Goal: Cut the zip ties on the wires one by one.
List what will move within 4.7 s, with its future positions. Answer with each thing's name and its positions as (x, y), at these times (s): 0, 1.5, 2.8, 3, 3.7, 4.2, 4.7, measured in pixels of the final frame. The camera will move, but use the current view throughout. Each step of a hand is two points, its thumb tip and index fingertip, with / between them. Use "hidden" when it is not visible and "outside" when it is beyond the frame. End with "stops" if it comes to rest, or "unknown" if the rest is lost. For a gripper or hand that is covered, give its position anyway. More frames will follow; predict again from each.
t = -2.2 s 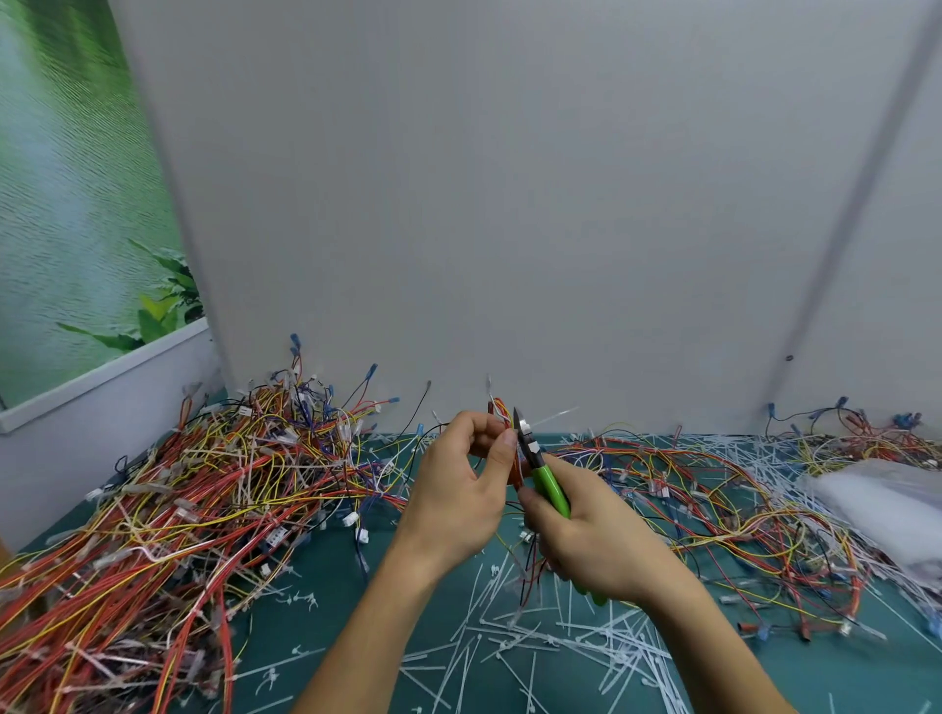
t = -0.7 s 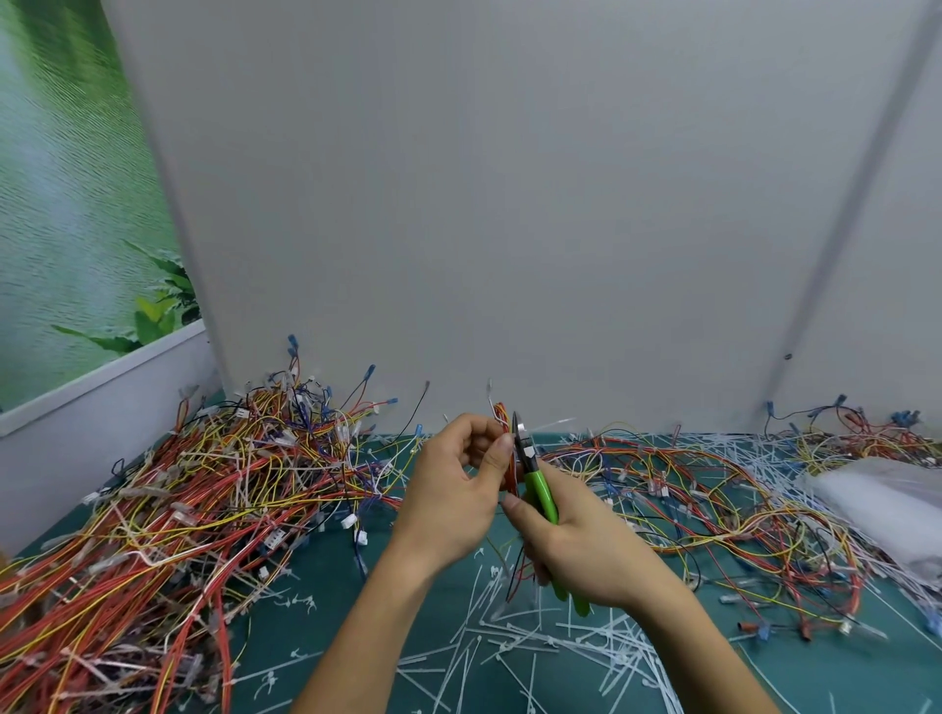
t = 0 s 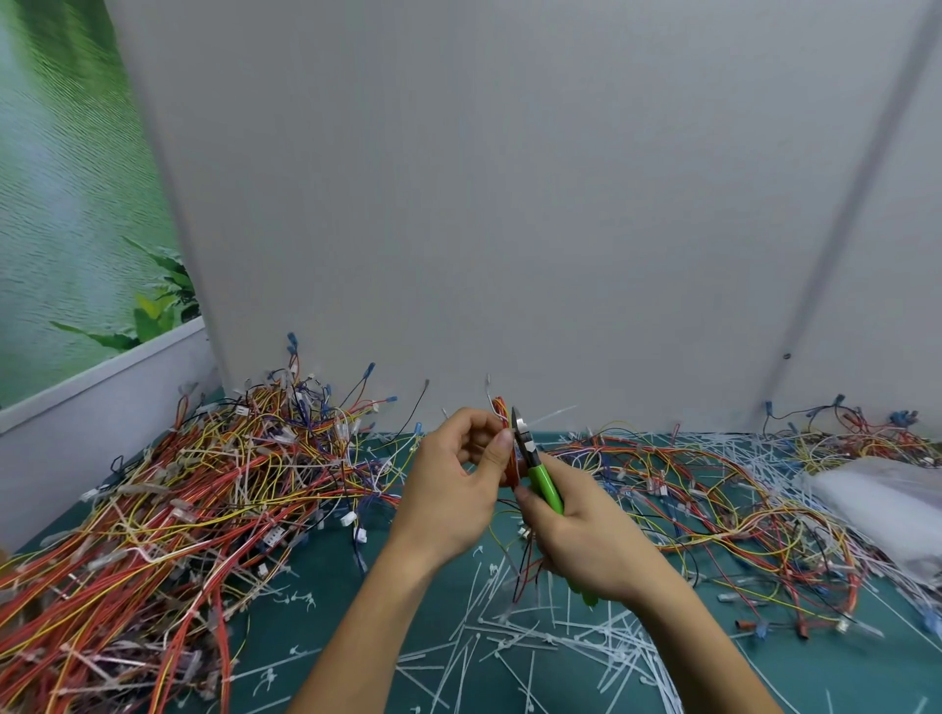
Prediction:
left hand: (510, 433)/(510, 433) (511, 435)/(511, 433) (509, 428)/(506, 395) (509, 431)/(504, 399) stops

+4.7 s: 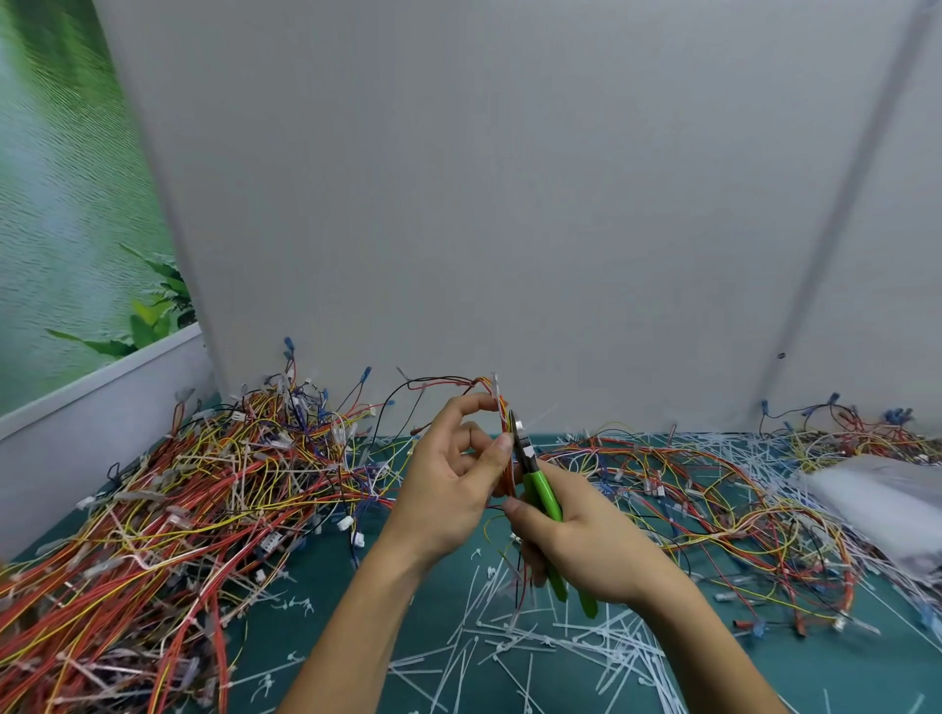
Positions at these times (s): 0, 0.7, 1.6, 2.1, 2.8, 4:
left hand: (510, 436)/(506, 403) (510, 437)/(506, 403) (510, 439)/(507, 406) (510, 436)/(504, 405) (506, 437)/(508, 402) (510, 430)/(525, 456)

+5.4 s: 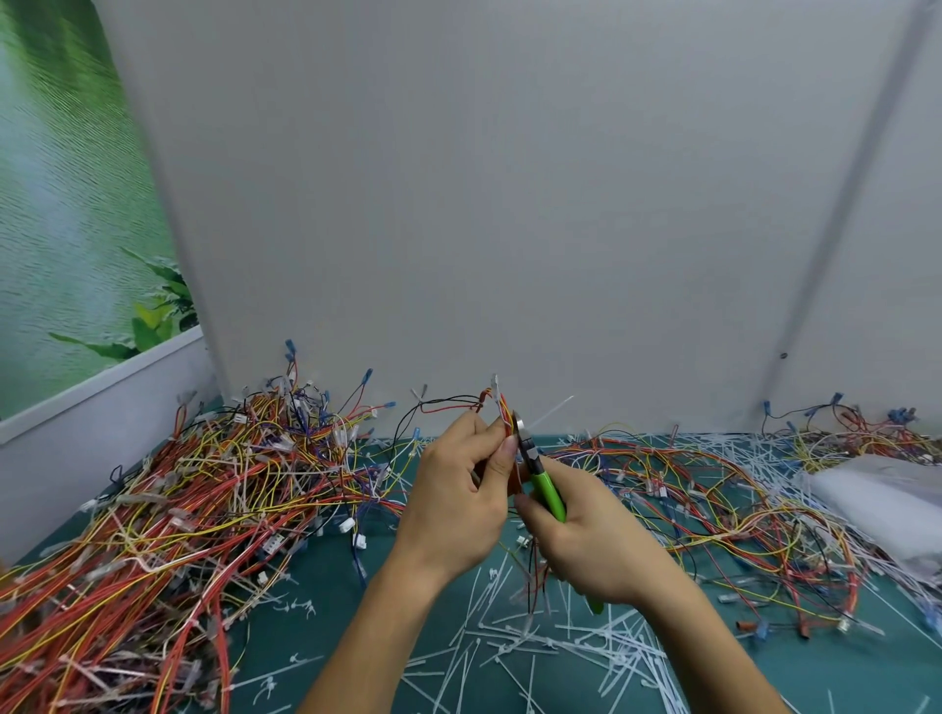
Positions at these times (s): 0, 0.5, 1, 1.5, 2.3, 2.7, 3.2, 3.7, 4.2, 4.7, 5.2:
green-handled cutting pliers: (546, 487) (546, 489) (545, 488) (542, 489) (539, 490) (537, 490) (539, 492) (541, 488) (534, 495) (539, 493) (615, 443)
left hand: (513, 433)/(519, 463) (514, 433)/(520, 458) (513, 433)/(516, 460) (512, 436)/(518, 459) (513, 435)/(523, 464) (510, 437)/(525, 463) (510, 438)/(518, 465) (508, 435)/(518, 459) (490, 421)/(511, 409) (498, 426)/(511, 400) (488, 411)/(505, 404)
right hand: (517, 494)/(520, 504) (514, 495)/(518, 507) (515, 494)/(517, 506) (515, 494)/(522, 510) (500, 496)/(506, 505) (496, 495)/(502, 504) (503, 494)/(503, 508) (508, 491)/(507, 507) (499, 501)/(499, 503) (511, 494)/(506, 514) (577, 439)/(565, 434)

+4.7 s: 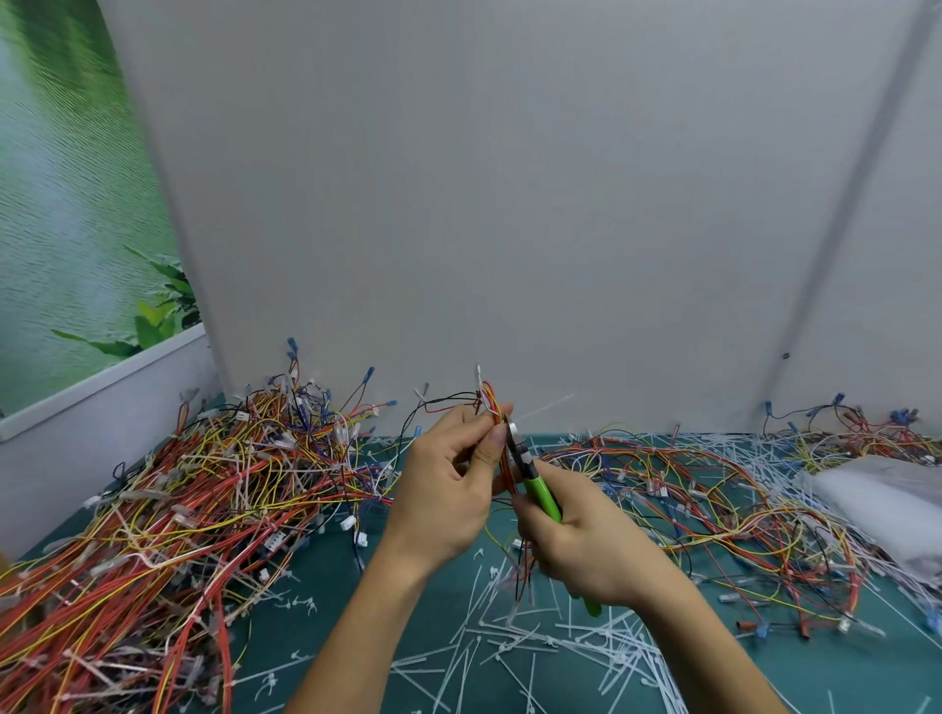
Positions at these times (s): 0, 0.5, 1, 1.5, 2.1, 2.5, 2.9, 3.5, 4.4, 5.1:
green-handled cutting pliers: (540, 492) (617, 442) (601, 445) (562, 456) (588, 451) (586, 451) (600, 457) (614, 441) (625, 450) (547, 487)
multicolored wire harness: (503, 456) (510, 454) (501, 448) (492, 475) (519, 482) (525, 483) (531, 485) (530, 484) (529, 484) (475, 469)
left hand: (499, 425)/(513, 399) (490, 410)/(507, 402) (432, 392)/(448, 385) (429, 397)/(442, 393) (524, 456)/(534, 455) (533, 455)/(532, 468) (542, 459)/(539, 469) (530, 454)/(542, 466) (524, 454)/(528, 459) (462, 413)/(465, 413)
right hand: (512, 492)/(507, 512) (578, 438)/(567, 432) (553, 450)/(554, 434) (510, 458)/(513, 449) (530, 449)/(545, 439) (532, 454)/(545, 439) (538, 461)/(568, 442) (544, 443)/(567, 421) (573, 440)/(589, 416) (545, 528)/(518, 483)

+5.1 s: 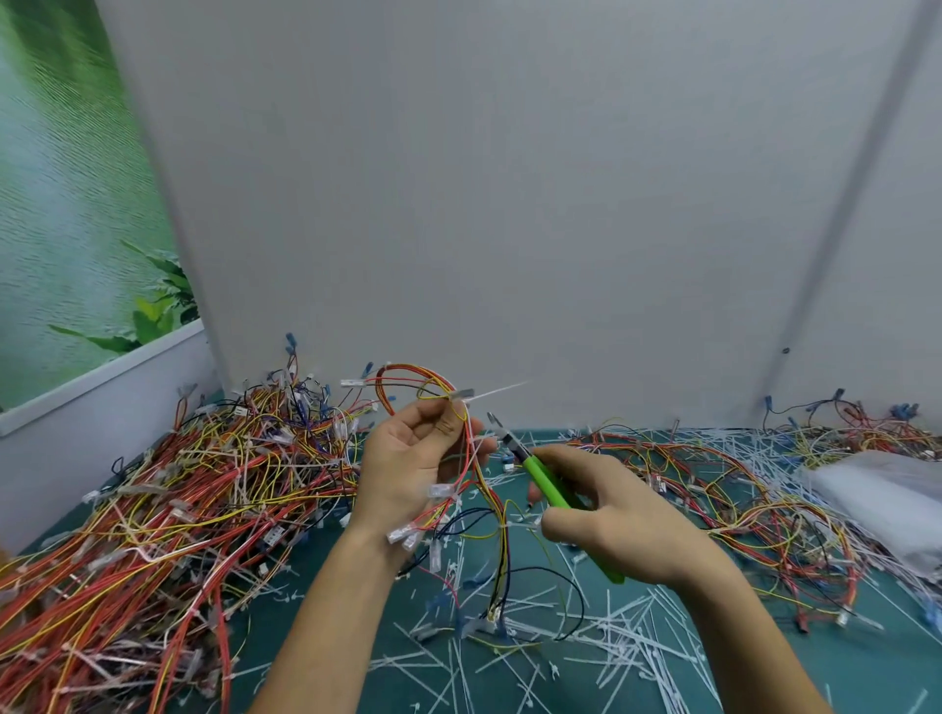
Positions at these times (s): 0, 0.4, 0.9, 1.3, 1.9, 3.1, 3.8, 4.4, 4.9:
multicolored wire harness: (473, 464) (476, 460) (480, 462) (482, 461) (482, 464) (491, 474) stops
left hand: (460, 408)/(463, 407) (469, 409)/(471, 397) (482, 424)/(480, 415) (483, 426)/(481, 417) (487, 423)/(490, 415) (505, 427)/(501, 432) (500, 431)/(500, 438) (500, 427)/(498, 429) (500, 432)/(496, 428)
right hand: (543, 523)/(516, 477) (532, 513)/(503, 494) (520, 505)/(507, 503) (514, 496)/(502, 502) (500, 467)/(501, 492) (501, 492)/(507, 492) (503, 479)/(514, 491) (500, 481)/(493, 475) (507, 481)/(499, 485)

